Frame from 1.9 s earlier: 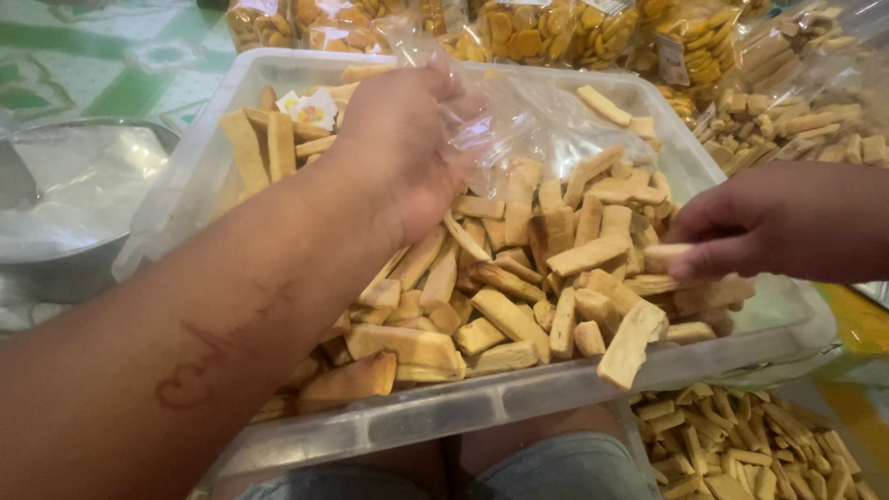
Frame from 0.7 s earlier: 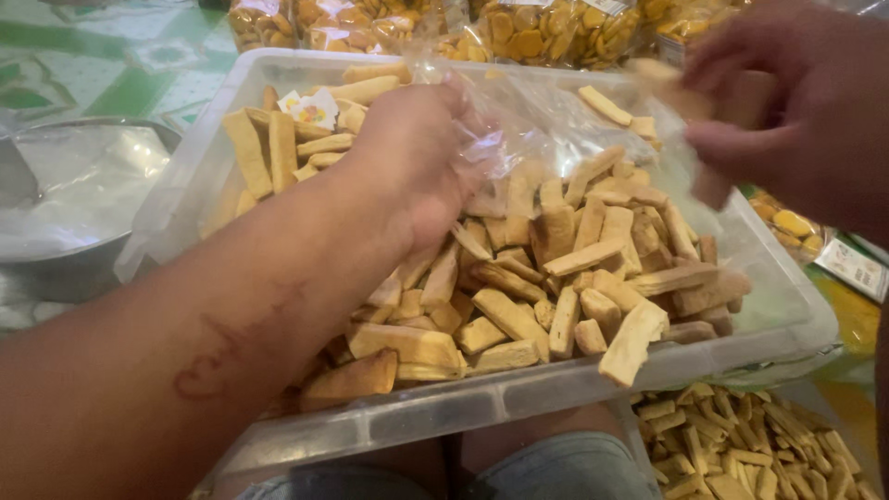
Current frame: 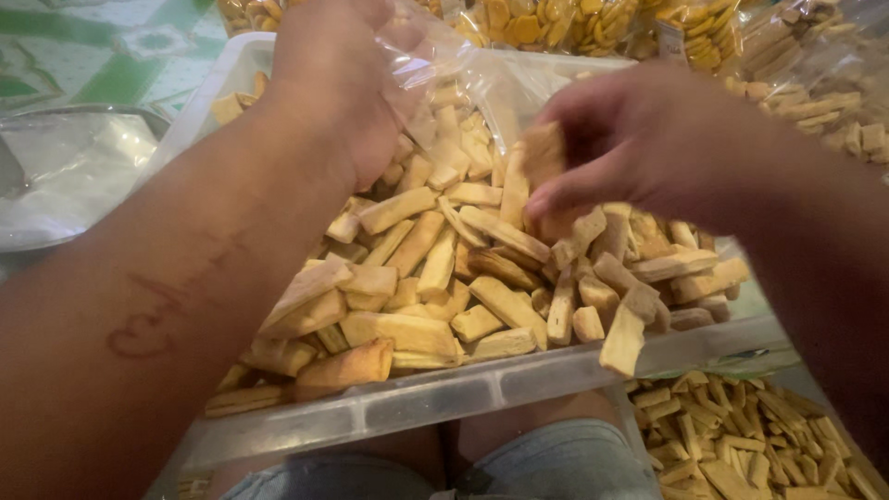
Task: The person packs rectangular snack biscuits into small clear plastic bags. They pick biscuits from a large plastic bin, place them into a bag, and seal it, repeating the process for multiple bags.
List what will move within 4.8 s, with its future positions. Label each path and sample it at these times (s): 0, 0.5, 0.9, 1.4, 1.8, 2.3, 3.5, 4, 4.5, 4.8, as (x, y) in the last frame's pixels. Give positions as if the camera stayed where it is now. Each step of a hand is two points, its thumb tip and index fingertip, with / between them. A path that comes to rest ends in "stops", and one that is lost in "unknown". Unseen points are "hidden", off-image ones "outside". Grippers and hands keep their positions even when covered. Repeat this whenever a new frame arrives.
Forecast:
small clear plastic bag: (424, 69) (439, 68) (418, 62) (439, 70) (425, 61) (419, 50) (420, 52) (406, 55) (406, 52) (401, 46)
handful of rectangular biscuits: (546, 174) (531, 196) (402, 213) (420, 223) (424, 256) (423, 260) (419, 245) (297, 281) (332, 312) (340, 302)
left hand: (382, 2)/outside (388, 0)/(407, 8) outside (418, 1)/(437, 19) outside/(394, 16) outside outside/(385, 8) outside outside outside
right hand: (533, 208)/(530, 179) (518, 209)/(508, 162) (420, 221)/(383, 198) (435, 248)/(405, 202) (452, 270)/(415, 241) (445, 260)/(402, 248) (443, 255)/(437, 252) (327, 305)/(330, 283) (356, 339)/(286, 289) (386, 323)/(337, 278)

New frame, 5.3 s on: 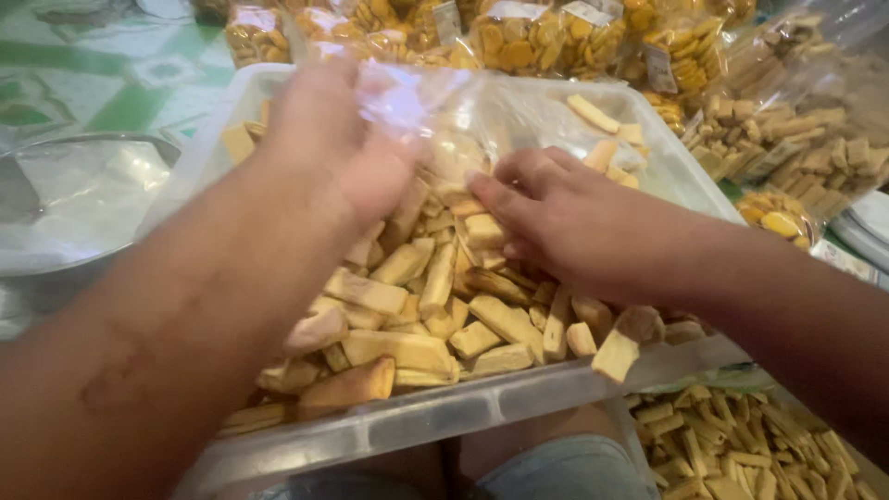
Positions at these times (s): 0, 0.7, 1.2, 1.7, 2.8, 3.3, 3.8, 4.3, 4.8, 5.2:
small clear plastic bag: (414, 108) (450, 152) (426, 144) (458, 120) (594, 145) (587, 162) (568, 165) (544, 155) (508, 142) (492, 137)
handful of rectangular biscuits: (410, 262) (507, 183) (465, 206) (493, 128) (534, 172) (531, 181) (521, 189) (488, 186) (461, 167) (446, 167)
rectangular biscuit: hidden hidden hidden hidden (665, 275) (665, 275) (665, 275) (665, 275) (647, 278) (678, 153)
left hand: (349, 55)/(387, 58) (450, 133)/(463, 133) (431, 121)/(454, 131) (452, 114)/(464, 120) (472, 92)/(525, 135) (500, 123)/(522, 146) (505, 120)/(524, 146) (488, 121)/(492, 141) (433, 100)/(455, 126) (417, 106)/(437, 120)
right hand: (503, 237)/(469, 176) (495, 216)/(498, 141) (463, 241)/(456, 147) (482, 175)/(479, 123) (591, 181)/(573, 114) (618, 187)/(580, 129) (593, 170)/(580, 157) (644, 154)/(639, 157) (657, 291)/(660, 266) (700, 155)/(701, 159)

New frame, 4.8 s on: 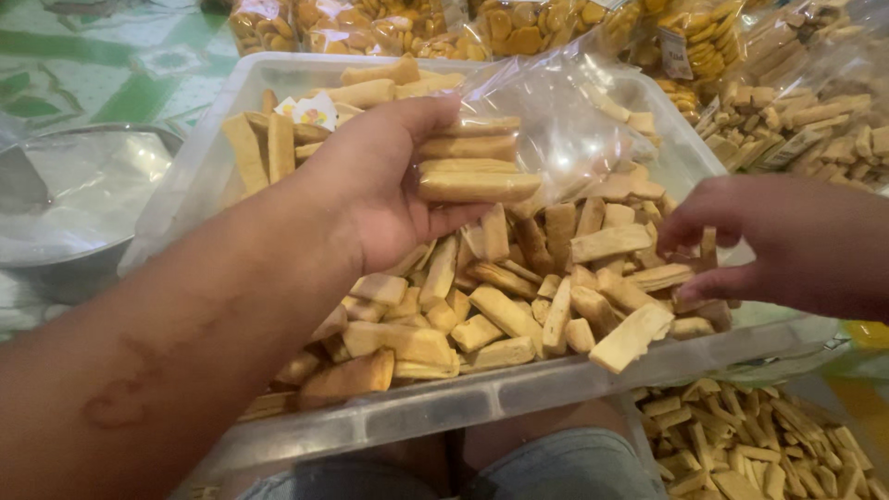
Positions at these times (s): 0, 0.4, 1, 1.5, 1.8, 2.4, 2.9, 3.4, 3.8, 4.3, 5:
small clear plastic bag: (521, 139) (505, 134) (539, 172) (551, 175) (565, 178) (549, 211) (522, 183) (516, 155) (541, 187) (544, 194) (546, 185)
handful of rectangular biscuits: (472, 164) (458, 164) (496, 194) (503, 207) (506, 207) (489, 239) (469, 219) (466, 200) (486, 223) (489, 238) (483, 239)
rectangular biscuit: (661, 278) (696, 151) (566, 118) (576, 131) (568, 132) (497, 195) (467, 177) (459, 159) (482, 179) (486, 191) (484, 199)
rectangular biscuit: hidden hidden hidden hidden hidden hidden (624, 173) (652, 142) (606, 141) (544, 149) (501, 175)
left hand: (446, 97)/(467, 123) (430, 103)/(449, 117) (478, 122)/(492, 138) (488, 141)/(505, 158) (497, 138)/(513, 159) (494, 153)/(507, 171) (460, 139)/(471, 151) (445, 116)/(461, 133) (483, 139)/(492, 153) (496, 140)/(510, 161) (487, 142)/(497, 162)
right hand: (671, 291)/(674, 266) (718, 153)/(719, 157) (633, 130)/(622, 98) (637, 141)/(630, 115) (623, 160)/(619, 138) (593, 162)/(580, 134) (622, 169)/(615, 152) (669, 156)/(657, 132) (637, 148)/(648, 127) (623, 153)/(608, 143) (617, 164)/(593, 157)

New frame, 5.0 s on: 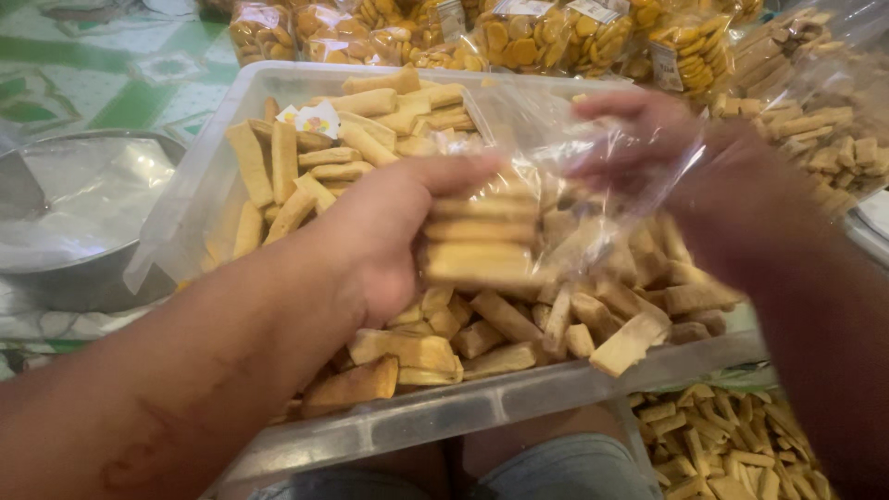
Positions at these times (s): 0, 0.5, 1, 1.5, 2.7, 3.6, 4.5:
small clear plastic bag: (542, 194) (498, 161) (499, 146) (552, 192) (533, 214) (478, 206) (452, 138)
handful of rectangular biscuits: (479, 247) (449, 208) (457, 195) (495, 239) (479, 259) (438, 247) (405, 193)
rectangular biscuit: (482, 208) (442, 166) (446, 152) (494, 194) (488, 213) (451, 211) (402, 148)
rectangular biscuit: (497, 185) (449, 141) (456, 127) (509, 171) (499, 192) hidden (412, 126)
rectangular biscuit: hidden (588, 208) (637, 141) (564, 135) (491, 148) (451, 147) (391, 76)
left hand: (484, 152)/(494, 172) (431, 109)/(444, 128) (434, 96)/(451, 114) (491, 137)/(503, 153) (497, 154)/(506, 183) (478, 161)/(486, 176) (420, 91)/(430, 104)
right hand: (610, 174)/(587, 167) (574, 227)/(573, 222) (682, 122)/(675, 109) (616, 156)/(615, 136) (564, 202)/(558, 195) (608, 208)/(587, 209) (633, 189)/(631, 177)

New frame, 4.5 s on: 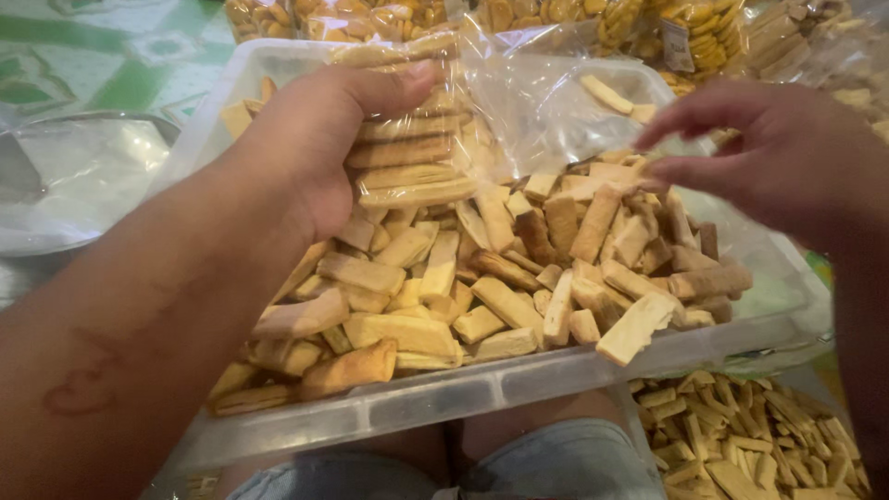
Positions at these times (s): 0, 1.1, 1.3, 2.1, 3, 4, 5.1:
small clear plastic bag: (458, 118) (457, 108) (453, 105) (449, 93) (409, 72) (462, 101) (500, 147)
handful of rectangular biscuits: (410, 175) (413, 166) (411, 165) (408, 152) (376, 112) (409, 148) (444, 198)
rectangular biscuit: (407, 128) (406, 125) (402, 125) (398, 110) (363, 66) (400, 104) (448, 152)
rectangular biscuit: (417, 106) hidden hidden hidden hidden (414, 77) (472, 129)
rectangular biscuit: (396, 53) (390, 45) (386, 45) (367, 28) hidden (361, 33) (443, 71)
short rectangular biscuit: (621, 175) (628, 123) (603, 214) (437, 203) hidden hidden hidden
rectangular biscuit: hidden hidden hidden hidden hidden (585, 49) (514, 119)
left hand: (426, 68)/(436, 83) (420, 62)/(429, 69) (414, 62)/(420, 65) (401, 32)/(409, 48) (350, 19)/(353, 25) (410, 41)/(420, 52) (477, 106)/(471, 96)
right hand: (643, 174)/(640, 162) (646, 130)/(644, 112) (540, 233)/(524, 212) (480, 198)/(461, 193) (397, 247)/(321, 217) (617, 62)/(617, 57) (570, 110)/(554, 110)

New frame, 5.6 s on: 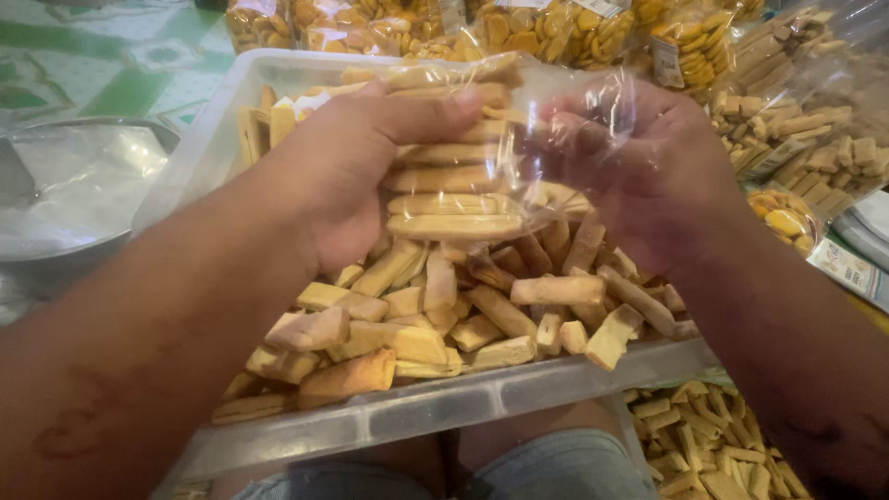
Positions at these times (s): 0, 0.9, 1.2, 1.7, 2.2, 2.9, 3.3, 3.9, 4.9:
small clear plastic bag: (500, 150) (510, 165) (509, 157) (510, 155) (526, 152) (521, 162) (518, 166) (509, 163) (534, 179)
handful of rectangular biscuits: (449, 204) (465, 216) (468, 214) (472, 209) (491, 207) (514, 215) (512, 219) (501, 213) (525, 233)
rectangular biscuit: (447, 156) (469, 171) (482, 170) (478, 165) (494, 165) (503, 175) (504, 178) (492, 172) (498, 203)
rectangular biscuit: (465, 133) (483, 151) (486, 148) (492, 143) hidden hidden hidden hidden hidden
rectangular biscuit: (451, 74) (474, 91) (479, 88) (472, 87) (501, 86) (495, 102) (500, 103) (494, 94) (507, 126)
rectangular biscuit: (493, 118) (496, 138) (475, 142) (489, 130) (505, 140) (511, 148) (511, 154) (504, 147) hidden
left hand: (471, 96)/(481, 99) (469, 122)/(435, 77) (487, 147)/(487, 118) (468, 124)/(489, 118) (492, 128)/(488, 99) (495, 142)/(500, 119) (499, 158)/(498, 144) (474, 136)/(489, 111) (496, 172)/(490, 144)
right hand: (562, 121)/(549, 119) (536, 162)/(536, 154) (540, 163)/(544, 164) (541, 146)/(541, 132) (532, 146)/(532, 135) (543, 133)/(537, 124) (545, 135)/(531, 133) (555, 147)/(542, 135) (517, 172)/(529, 167)

